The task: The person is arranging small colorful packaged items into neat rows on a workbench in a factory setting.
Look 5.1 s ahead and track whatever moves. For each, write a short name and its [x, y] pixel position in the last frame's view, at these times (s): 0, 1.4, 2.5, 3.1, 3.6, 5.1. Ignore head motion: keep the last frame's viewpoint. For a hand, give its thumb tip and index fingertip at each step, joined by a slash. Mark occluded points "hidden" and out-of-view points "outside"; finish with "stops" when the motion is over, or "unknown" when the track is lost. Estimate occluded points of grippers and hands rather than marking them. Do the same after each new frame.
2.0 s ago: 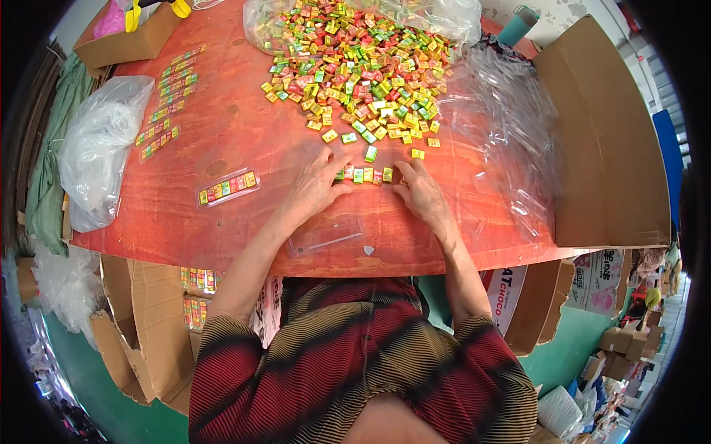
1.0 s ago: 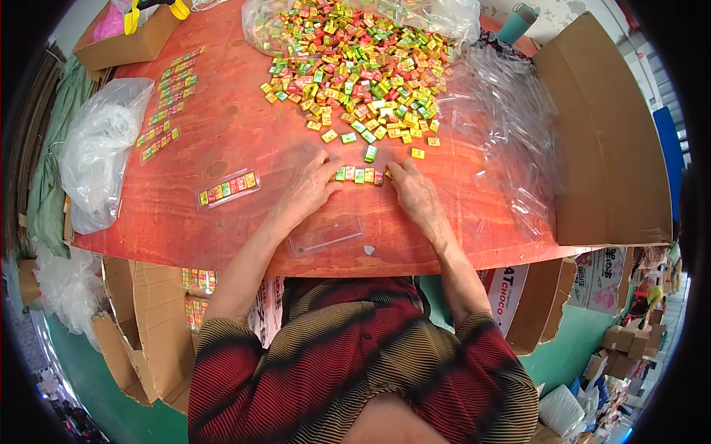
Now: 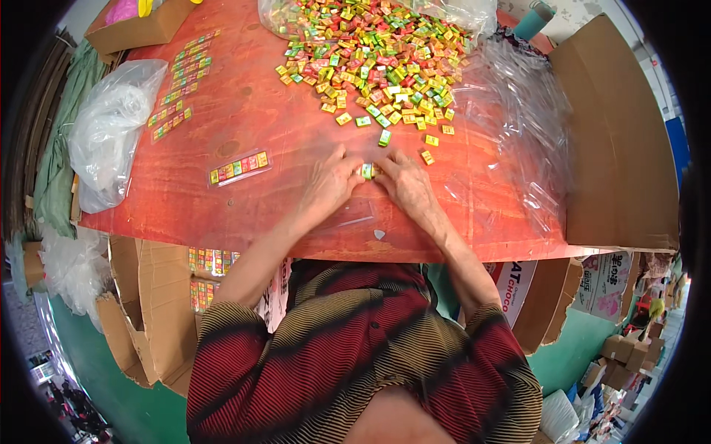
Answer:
clear plastic tray: [342, 216] [282, 209] [214, 186] stops
row of colorful packets: [368, 171] [283, 209] [214, 186] stops
clear plastic tray: hidden hidden [368, 188] [337, 198] [338, 201] [340, 209]
clear plastic tray: hidden hidden hidden [428, 195] [421, 182] hidden
left hand: [362, 183]/[361, 167] [331, 242]/[312, 203] [381, 225]/[380, 190] [351, 216]/[352, 205] [347, 219]/[350, 208] [348, 143]/[349, 113]
right hand: [381, 181]/[377, 164] [418, 202]/[424, 183] [472, 182]/[484, 168] [430, 209]/[434, 195] [422, 204]/[424, 188] [378, 146]/[385, 126]

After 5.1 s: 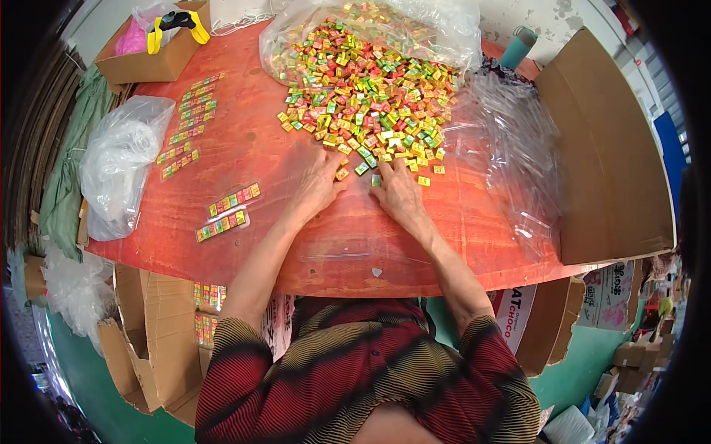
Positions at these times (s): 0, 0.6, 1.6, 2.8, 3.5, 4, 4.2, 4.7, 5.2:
row of colorful packets: hidden hidden [361, 185] [384, 189] [384, 194] [380, 191] [356, 185] [362, 187] [353, 191]
left hand: [347, 185]/[346, 157] [330, 167]/[329, 155] [362, 201]/[357, 175] [377, 198]/[377, 181] [368, 201]/[370, 180] [360, 198]/[360, 180] [351, 199]/[352, 180] [344, 201]/[342, 178] [355, 203]/[355, 182]
right hand: [374, 187]/[381, 169] [359, 167]/[358, 162] [387, 193]/[384, 170] [407, 195]/[405, 183] [375, 129]/[370, 120] [372, 163]/[369, 146] [364, 194]/[361, 173] [369, 198]/[370, 177] [363, 185]/[362, 180]

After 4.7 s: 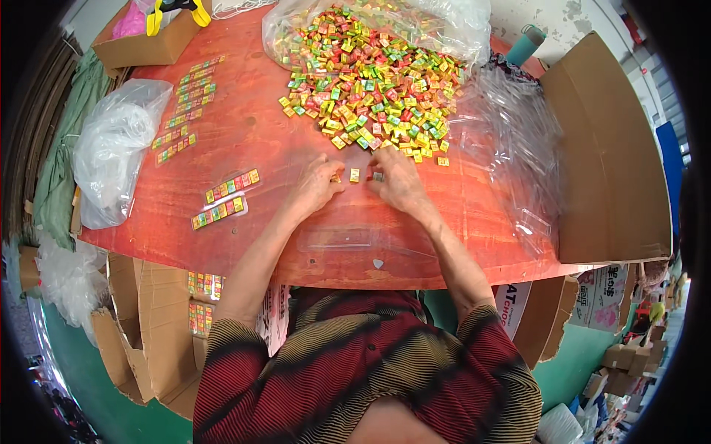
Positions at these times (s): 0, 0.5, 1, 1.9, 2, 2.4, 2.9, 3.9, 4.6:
row of colorful packets: [363, 175] [354, 179] [361, 181] [374, 188] [373, 188] [380, 187] [363, 188] [356, 186] [374, 184]
left hand: [344, 189]/[343, 166] [356, 192]/[356, 170] [357, 198]/[358, 171] [369, 197]/[368, 182] [368, 199]/[367, 184] [370, 198]/[369, 182] [357, 199]/[356, 181] [355, 198]/[354, 180] [354, 200]/[356, 169]
right hand: [371, 187]/[373, 166] [365, 174]/[364, 169] [375, 182]/[374, 168] [382, 193]/[379, 175] [380, 175]/[379, 160] [351, 105]/[358, 99] [377, 196]/[372, 174] [368, 194]/[368, 175] [407, 192]/[405, 175]

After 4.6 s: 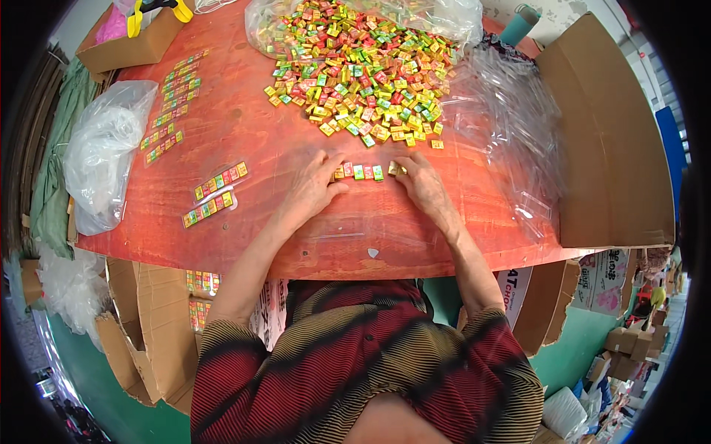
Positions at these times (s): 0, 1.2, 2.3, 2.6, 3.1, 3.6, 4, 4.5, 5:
clear plastic tray: [334, 228] [334, 228] [320, 226] [322, 226] [304, 241] [245, 233] stops
row of colorful packets: [366, 171] [356, 176] [321, 228] [321, 227] [305, 242] [245, 233] stops
small yellow packet: hidden hidden hidden hidden hidden hidden hidden [352, 157] [334, 149]
left hand: [347, 188]/[346, 156] [339, 185]/[347, 165] [322, 250]/[307, 219] [328, 259]/[310, 221] [340, 253]/[330, 216] [277, 233]/[256, 203] [357, 160]/[354, 135] [345, 174]/[346, 156] [333, 182]/[329, 167]
right hand: [400, 178]/[398, 159] [377, 184]/[369, 163] [358, 243]/[349, 218] [337, 264]/[346, 219] [345, 254]/[343, 220] [363, 232]/[355, 214] [396, 154]/[406, 136] [395, 162]/[392, 147] [357, 164]/[352, 157]

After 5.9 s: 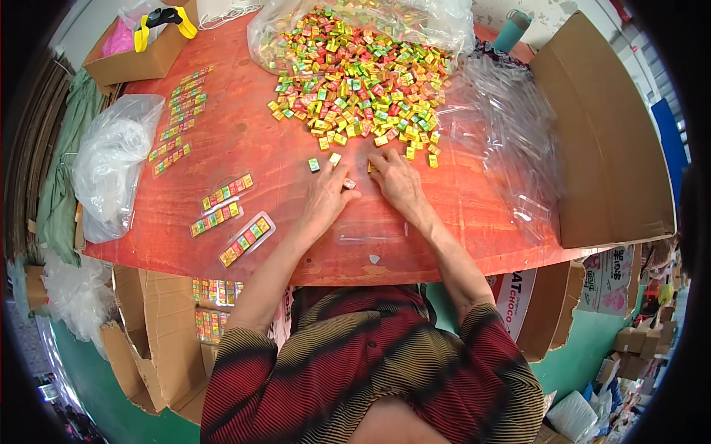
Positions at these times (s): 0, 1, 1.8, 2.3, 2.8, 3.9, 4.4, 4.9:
row of colorful packets: [349, 183] [386, 173] [381, 180] stops
left hand: [358, 194]/[348, 173] [380, 184]/[380, 168] [377, 192]/[380, 173] [379, 196]/[382, 180] [383, 197]/[383, 179] [367, 199]/[369, 172] [385, 195]/[386, 176] [377, 193]/[375, 178]
right hand: [377, 174]/[375, 159] [401, 179]/[406, 166] [395, 189]/[390, 174] [412, 189]/[416, 176] [419, 185]/[420, 171] [423, 137]/[426, 132] [400, 127]/[403, 122] [403, 132]/[406, 124]

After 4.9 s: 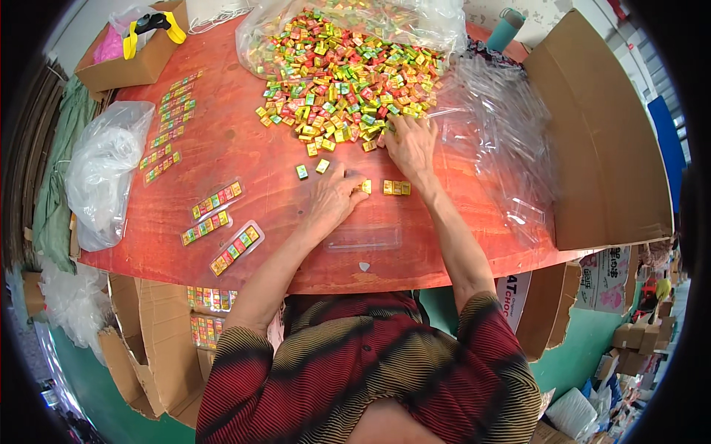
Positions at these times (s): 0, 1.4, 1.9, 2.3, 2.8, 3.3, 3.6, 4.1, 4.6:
small yellow packet: hidden hidden hidden hidden hidden [407, 186] [418, 181] stops
left hand: [367, 198]/[366, 184] [356, 200]/[356, 182] [353, 198]/[353, 181] [352, 197]/[352, 179] [350, 199]/[351, 178] [341, 199]/[341, 174] [348, 200]/[347, 175] [354, 199]/[355, 179] [358, 200]/[362, 182]
right hand: [394, 136]/[396, 128] [401, 140]/[404, 129] [414, 170]/[419, 159] [392, 192]/[392, 178] [393, 198]/[393, 180] [408, 197]/[408, 178] [415, 194]/[417, 171] [386, 197]/[381, 178] [381, 199]/[377, 182]

